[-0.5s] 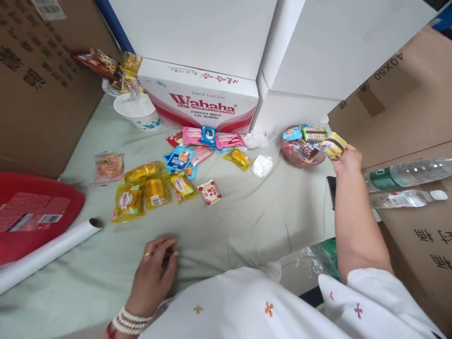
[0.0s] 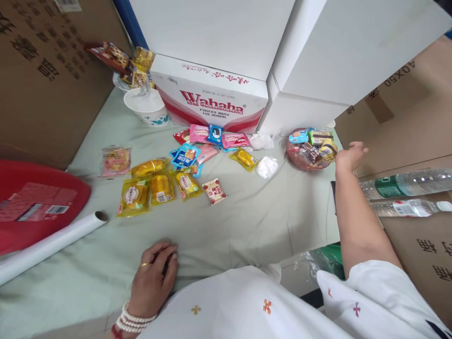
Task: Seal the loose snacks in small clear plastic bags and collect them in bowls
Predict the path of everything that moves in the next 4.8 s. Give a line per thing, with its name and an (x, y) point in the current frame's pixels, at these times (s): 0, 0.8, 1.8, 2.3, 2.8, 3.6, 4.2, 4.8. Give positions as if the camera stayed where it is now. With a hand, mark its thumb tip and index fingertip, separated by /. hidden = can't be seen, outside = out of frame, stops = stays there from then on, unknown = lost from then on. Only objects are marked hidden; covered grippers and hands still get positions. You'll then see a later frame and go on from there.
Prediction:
small clear plastic bag: (267, 168) (267, 168) (284, 175) (240, 214) (243, 222) (197, 205) (196, 214) (213, 225)
left hand: (175, 256)/(178, 248) (172, 257)/(176, 250) (210, 226)/(213, 223) (223, 210)/(222, 218) (236, 215)/(237, 217) (191, 203)/(195, 208) (183, 200)/(182, 206) (180, 209)/(187, 217)
right hand: (346, 151)/(348, 144) (339, 152)/(336, 151) (284, 182)/(282, 180) (263, 216)/(264, 215) (262, 221)/(261, 223) (253, 204)/(254, 209) (245, 207)/(249, 210) (235, 205)/(238, 208)

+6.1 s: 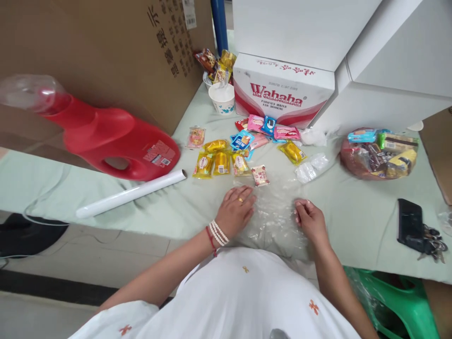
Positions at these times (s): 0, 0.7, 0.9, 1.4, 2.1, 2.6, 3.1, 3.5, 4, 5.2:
small clear plastic bag: (275, 217) (261, 205) (261, 205) (261, 205) (261, 205) (261, 205) (261, 205) (261, 205) (268, 203) (262, 203)
blue snack packets: (242, 142) (242, 142) (241, 144) (236, 144) (242, 142) (240, 144) (271, 193) (262, 209) (262, 205) (262, 205)
left hand: (251, 210)/(255, 200) (247, 223)/(249, 201) (246, 223)/(249, 202) (246, 221)/(248, 202) (245, 218)/(248, 202) (245, 219)/(248, 202) (246, 223)/(246, 200) (223, 236)/(245, 220) (241, 199)/(238, 202) (228, 197)/(235, 196)
right hand: (297, 203)/(295, 208) (247, 145)/(233, 139) (250, 151)/(245, 137) (240, 153)/(241, 142) (237, 146)/(248, 144) (239, 155)/(246, 139) (272, 207)/(269, 185) (280, 244)/(264, 215) (294, 209)/(291, 217) (263, 188)/(256, 184)

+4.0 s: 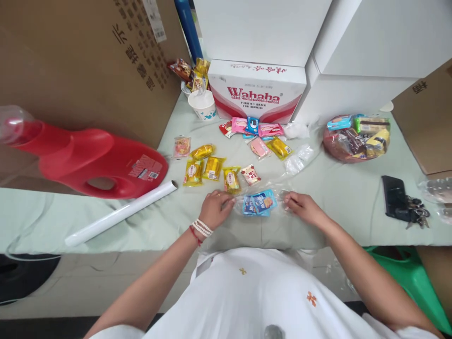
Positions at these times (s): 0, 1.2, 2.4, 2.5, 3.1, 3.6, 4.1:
small clear plastic bag: (259, 199) (254, 200) (265, 206) (257, 203) (273, 204) (357, 129) (365, 128)
blue snack packets: (258, 202) (258, 202) (263, 206) (256, 204) (272, 205) (357, 129) (365, 128)
left hand: (234, 200)/(232, 204) (222, 200)/(228, 198) (255, 203)/(251, 187) (253, 203)/(245, 187) (264, 204)/(268, 192) (245, 213)/(240, 203) (237, 216)/(234, 210)
right hand: (286, 201)/(285, 209) (255, 186)/(247, 183) (281, 204)/(280, 206) (268, 204)/(265, 205) (273, 205)/(266, 201) (378, 119)/(372, 117) (349, 148)/(353, 144)

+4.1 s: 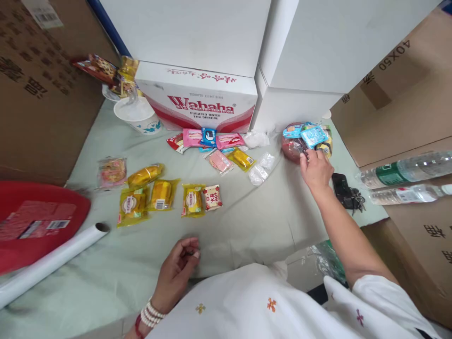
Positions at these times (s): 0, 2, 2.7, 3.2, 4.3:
yellow cake packet: (162, 195) (162, 195) (165, 191) (222, 161) (222, 161)
clear packet with orange-pink snack: (112, 172) (112, 172) (112, 172) (105, 165) (181, 161)
white paper cup: (138, 116) (138, 116) (138, 116) (138, 116) (206, 161)
crumpled wad of plastic bags: (134, 106) (134, 106) (134, 106) (134, 106) (207, 159)
left hand: (199, 250)/(197, 242) (127, 163)/(131, 161) (151, 180)/(148, 176) (137, 161)/(124, 157) (198, 181)/(201, 183)
right hand: (304, 155)/(307, 151) (260, 143)/(265, 136) (284, 193)/(282, 192) (284, 194)/(282, 194) (273, 187)/(272, 175)

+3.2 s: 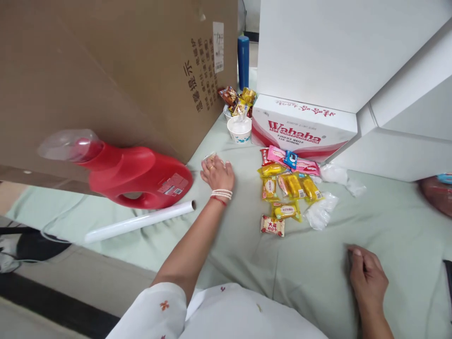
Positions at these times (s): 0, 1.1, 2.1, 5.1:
clear packet with orange-pink snack: (210, 160) (263, 180) stops
white paper cup: (240, 130) (284, 183) (319, 231) hidden
crumpled wad of plastic bags: (239, 122) (284, 182) (347, 179) (359, 200)
white bowl of snacks: (238, 103) (238, 103) (238, 103) (233, 158)
left hand: (230, 164)/(222, 158) (272, 200)/(272, 202) (296, 241)/(306, 240) (236, 184)/(234, 180)
right hand: (356, 253)/(349, 249) (363, 248)/(367, 233) (359, 191)/(373, 178) (383, 264)/(379, 260)

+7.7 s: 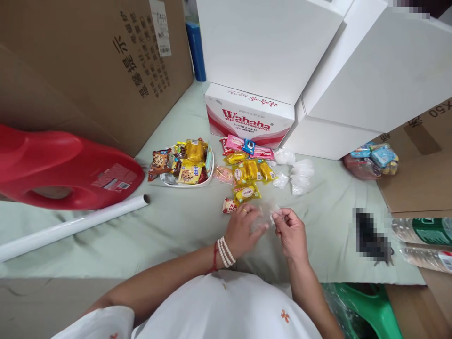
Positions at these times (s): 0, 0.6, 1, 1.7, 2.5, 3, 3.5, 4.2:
yellow cake packet: (252, 170) (252, 170) (252, 170) (252, 170) (259, 232) (260, 231) (260, 231) (255, 231)
small clear plastic bag: (266, 216) (262, 203) (249, 227) (271, 237) (263, 252) (266, 248) (262, 226) (253, 229)
left hand: (270, 225)/(262, 217) (237, 201)/(232, 208) (216, 199)/(208, 207) (244, 246)/(248, 245) (232, 251)/(247, 234) (251, 276)/(259, 250) (234, 221)/(227, 232) (232, 220)/(235, 223)
right hand: (275, 212)/(277, 214) (298, 222)/(299, 214) (282, 215)/(281, 218) (304, 203)/(303, 202) (268, 227)/(263, 212) (283, 270)/(277, 254) (291, 227)/(291, 233) (267, 228)/(260, 231)

